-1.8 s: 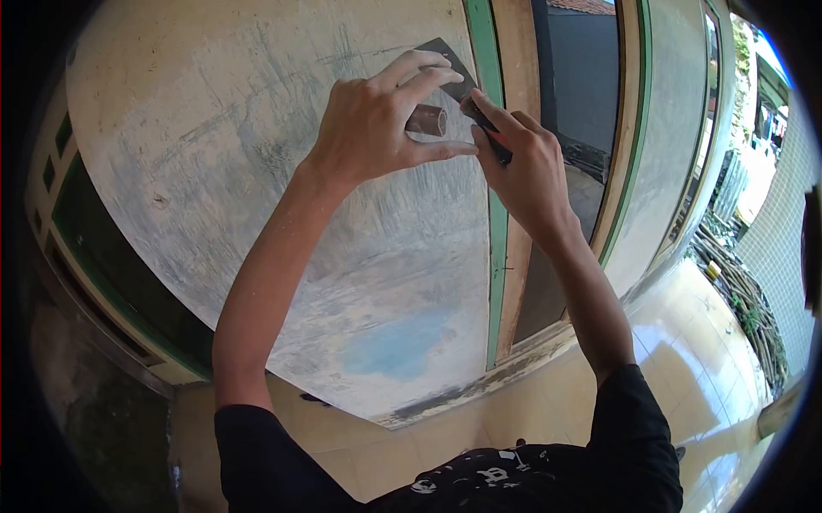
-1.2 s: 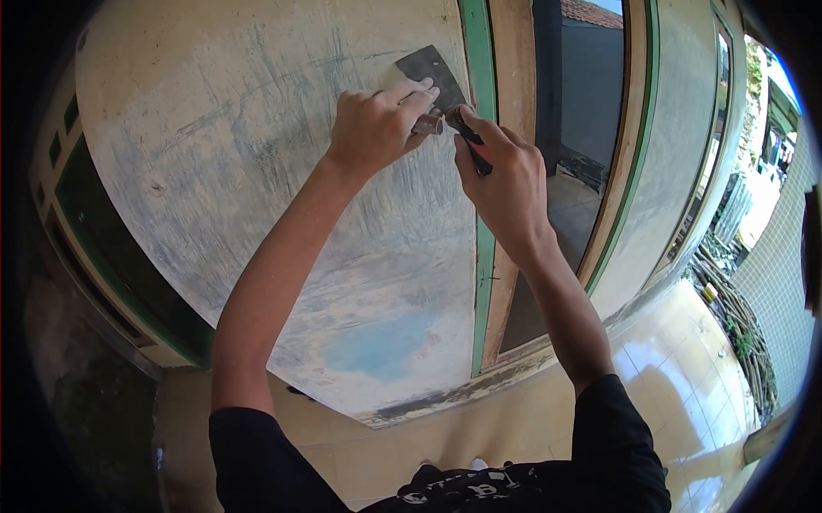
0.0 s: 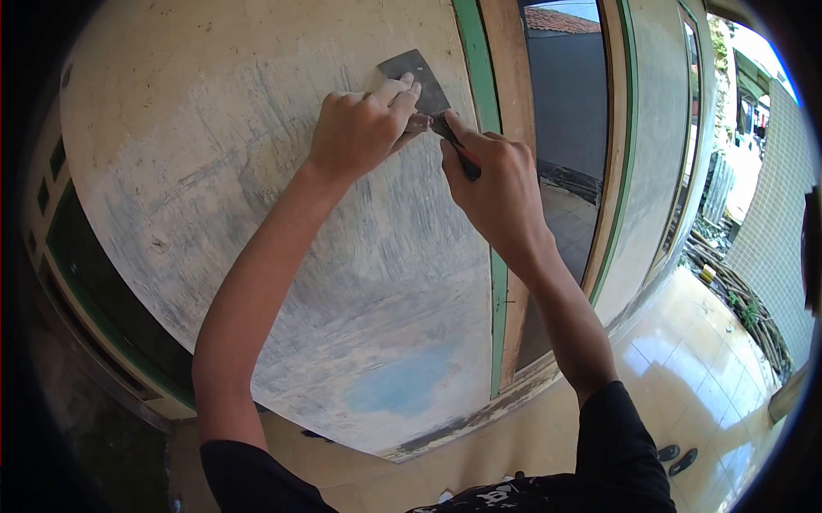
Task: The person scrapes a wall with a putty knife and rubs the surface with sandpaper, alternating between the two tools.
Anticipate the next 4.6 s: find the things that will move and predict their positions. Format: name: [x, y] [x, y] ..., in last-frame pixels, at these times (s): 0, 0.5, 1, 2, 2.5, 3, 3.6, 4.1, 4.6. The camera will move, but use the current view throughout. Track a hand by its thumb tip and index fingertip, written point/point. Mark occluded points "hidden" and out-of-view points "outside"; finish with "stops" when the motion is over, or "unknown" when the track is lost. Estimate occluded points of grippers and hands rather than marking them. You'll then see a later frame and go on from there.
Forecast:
putty knife with black and orange handle: [438, 117] [428, 92] [398, 23] [462, 104] [467, 92] [481, 103] [488, 135] [479, 102] [465, 47]
rolled brown sandpaper: [410, 123] [399, 99] [375, 27] [433, 108] [439, 93] [453, 106] [452, 139] [443, 103] [432, 45]
left hand: [405, 117]/[411, 86] [401, 90]/[407, 63] [365, 32]/[366, 8] [434, 95]/[435, 71] [445, 86]/[445, 70] [453, 95]/[456, 73] [468, 139]/[458, 107] [463, 102]/[456, 77] [430, 45]/[444, 17]
right hand: [447, 143]/[446, 114] [445, 120]/[443, 95] [412, 52]/[412, 43] [472, 135]/[471, 108] [480, 123]/[478, 93] [494, 133]/[491, 102] [500, 171]/[500, 132] [493, 131]/[490, 100] [483, 78]/[479, 51]

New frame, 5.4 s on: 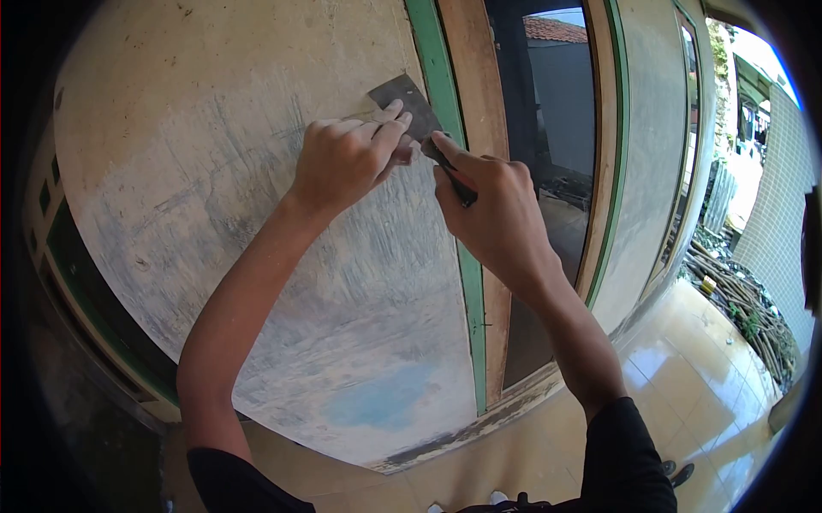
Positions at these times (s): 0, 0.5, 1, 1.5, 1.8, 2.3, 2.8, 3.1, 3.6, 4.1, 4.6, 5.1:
putty knife with black and orange handle: [429, 139] [419, 120] [406, 133] [379, 123] [366, 95] [339, 115] [320, 99] [339, 170] [342, 170] [312, 120] [262, 85] [259, 85]
rolled brown sandpaper: [394, 151] [381, 134] [370, 141] [345, 130] [333, 110] [311, 126] [290, 106] [306, 178] [312, 175] [281, 128] [249, 96] [241, 99]
left hand: [395, 133]/[400, 110] [380, 115]/[384, 97] [374, 129]/[380, 106] [347, 119]/[363, 90] [341, 101]/[340, 80] [321, 124]/[320, 104] [306, 110]/[307, 86] [317, 165]/[316, 144] [324, 165]/[321, 136] [294, 128]/[301, 106] [245, 99]/[257, 72] [248, 106]/[249, 81]
right hand: [445, 169]/[438, 137] [434, 149]/[425, 122] [421, 166]/[413, 139] [387, 156]/[385, 124] [383, 132]/[379, 93] [353, 153]/[347, 120] [342, 137]/[335, 104] [352, 207]/[346, 172] [353, 206]/[346, 169] [322, 157]/[319, 125] [268, 128]/[266, 89] [269, 125]/[269, 85]

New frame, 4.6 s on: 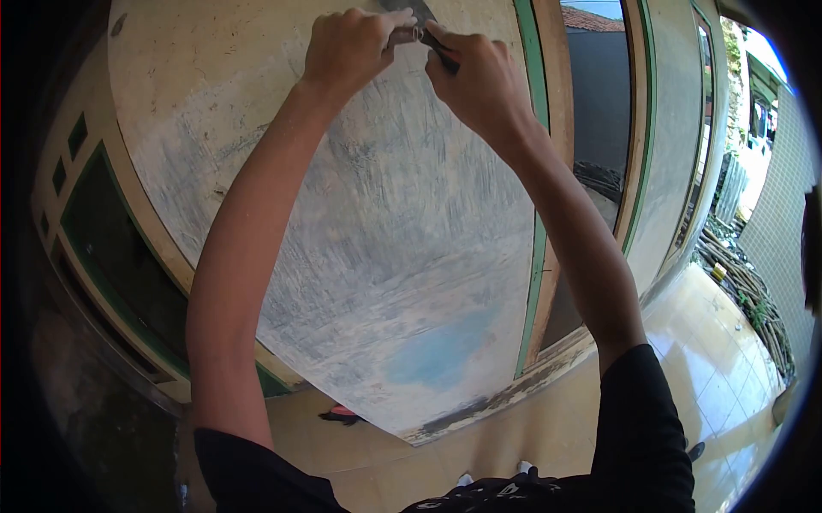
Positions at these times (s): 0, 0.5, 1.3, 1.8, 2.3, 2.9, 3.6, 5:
putty knife with black and orange handle: [424, 27] [417, 27] [547, 254] [588, 263] [609, 292] [635, 314] [454, 152] [321, 71]
rolled brown sandpaper: [398, 35] [390, 35] [340, 31] [581, 120] [491, 38] [365, 26] [386, 145] [345, 46]
left hand: [393, 37]/[411, 17] [396, 43]/[402, 22] [349, 32]/[331, 23] [585, 122]/[572, 116] [498, 43]/[498, 46] [378, 19]/[367, 24] [411, 145]/[377, 128] [344, 67]/[324, 65]
right hand: [441, 59]/[432, 30] [430, 59]/[428, 28] [555, 270]/[554, 250] [587, 275]/[583, 267] [610, 302]/[606, 297] [646, 315]/[632, 322] [471, 178]/[465, 144] [328, 75]/[345, 71]

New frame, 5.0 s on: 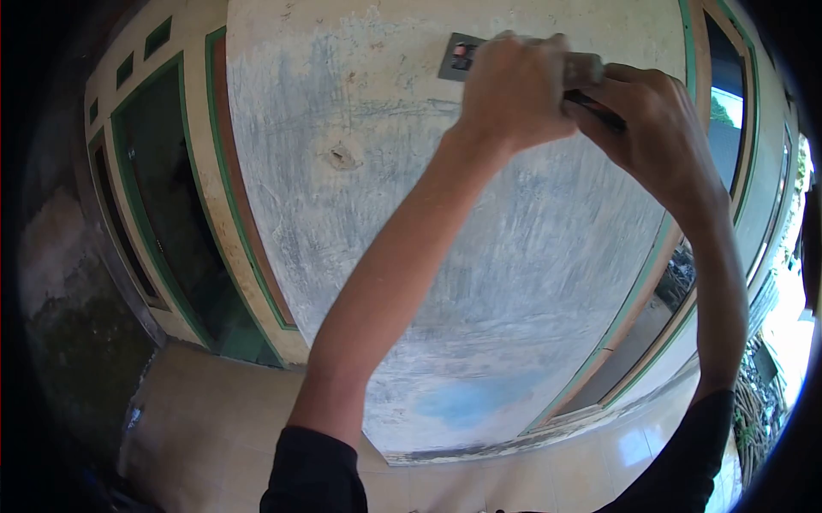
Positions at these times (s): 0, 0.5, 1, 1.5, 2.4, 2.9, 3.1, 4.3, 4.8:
putty knife with black and orange handle: [546, 83] [530, 81] [486, 67] [442, 38] [393, 38] [385, 29] [402, 39] [396, 30] [377, 21]
rolled brown sandpaper: [572, 69] [558, 62] [515, 49] [467, 18] [417, 13] outside [419, 13] [410, 1] [381, 4]
left hand: [558, 90]/[541, 76] [552, 84]/[528, 73] [511, 76]/[485, 64] [483, 37]/[453, 32] [439, 51]/[408, 38] [433, 35]/[394, 27] [425, 44]/[407, 29] [445, 27]/[404, 20] [429, 15]/[386, 19]
right hand: [572, 96]/[587, 103] [550, 101]/[562, 95] [508, 83]/[519, 83] [479, 65]/[495, 59] [428, 44]/[440, 37] [412, 37]/[427, 29] [436, 57]/[431, 33] [433, 37]/[427, 23] [428, 42]/[442, 46]

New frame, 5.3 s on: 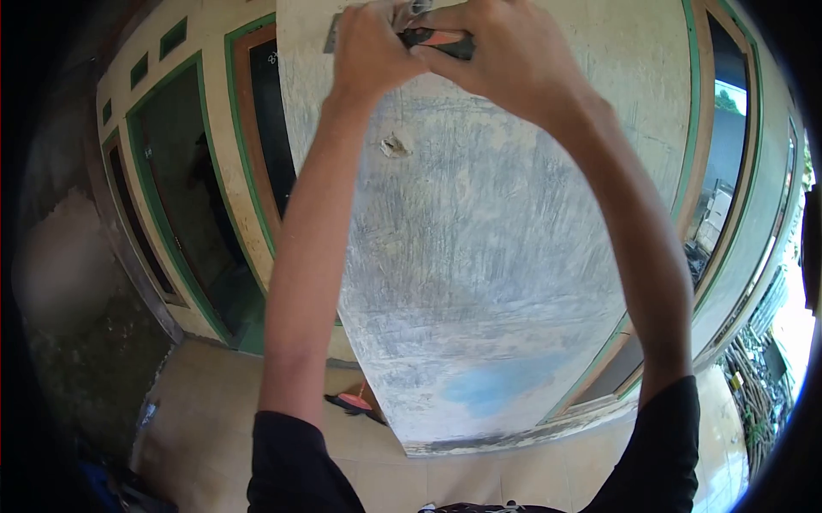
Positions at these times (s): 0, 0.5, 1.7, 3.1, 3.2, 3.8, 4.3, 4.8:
putty knife with black and orange handle: [399, 37] [409, 35] [367, 45] [425, 48] [461, 43] [415, 27] [456, 91] [654, 215]
rolled brown sandpaper: [406, 14] [416, 9] [374, 28] [437, 20] [473, 17] [474, 48] [474, 73] [666, 218]
left hand: [438, 35]/[400, 34] [464, 36]/[412, 34] [413, 30]/[364, 45] [481, 46]/[423, 43] [505, 37]/[455, 36] [459, 21]/[418, 27] [475, 100]/[471, 74] [650, 209]/[664, 205]
right hand: [437, 58]/[454, 55] [436, 45]/[439, 18] [399, 66]/[412, 60] [457, 75]/[473, 72] [493, 62]/[503, 55] [440, 39]/[460, 35] [482, 125]/[485, 98] [660, 261]/[661, 248]

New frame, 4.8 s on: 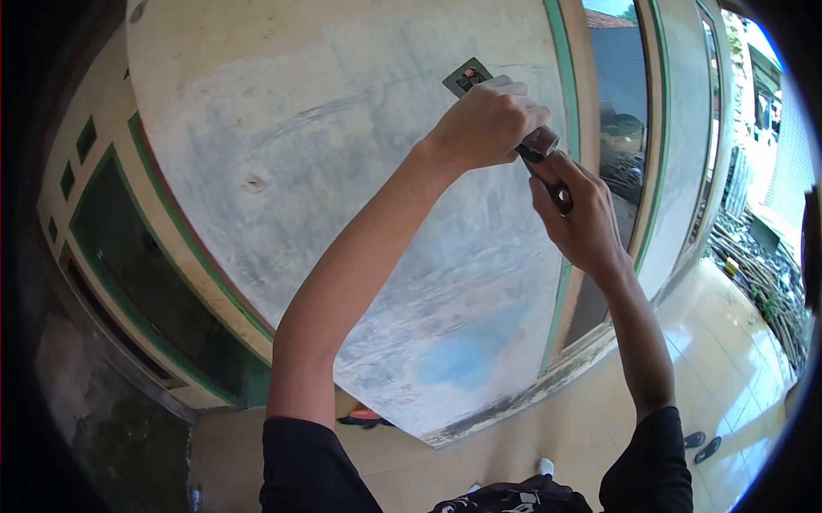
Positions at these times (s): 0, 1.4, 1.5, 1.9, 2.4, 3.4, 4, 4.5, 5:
putty knife with black and orange handle: [516, 140] [575, 109] [571, 78] [572, 103] [587, 87] [588, 108] [574, 112] [563, 82] [563, 66]
rolled brown sandpaper: [537, 137] [586, 109] [581, 81] [582, 106] [596, 86] [595, 107] [582, 112] [572, 84] [573, 64]
left hand: [517, 136]/[526, 125] [573, 122]/[573, 112] [565, 91]/[564, 82] [569, 115]/[566, 104] [581, 106]/[575, 93] [578, 119]/[579, 109] [570, 122]/[567, 112] [555, 95]/[557, 88] [552, 78]/[554, 67]
right hand: [536, 183]/[533, 170] [585, 127]/[583, 115] [583, 102]/[582, 95] [585, 122]/[584, 110] [597, 112]/[594, 101] [606, 125]/[601, 116] [588, 131]/[586, 121] [580, 104]/[578, 97] [580, 86]/[577, 76]

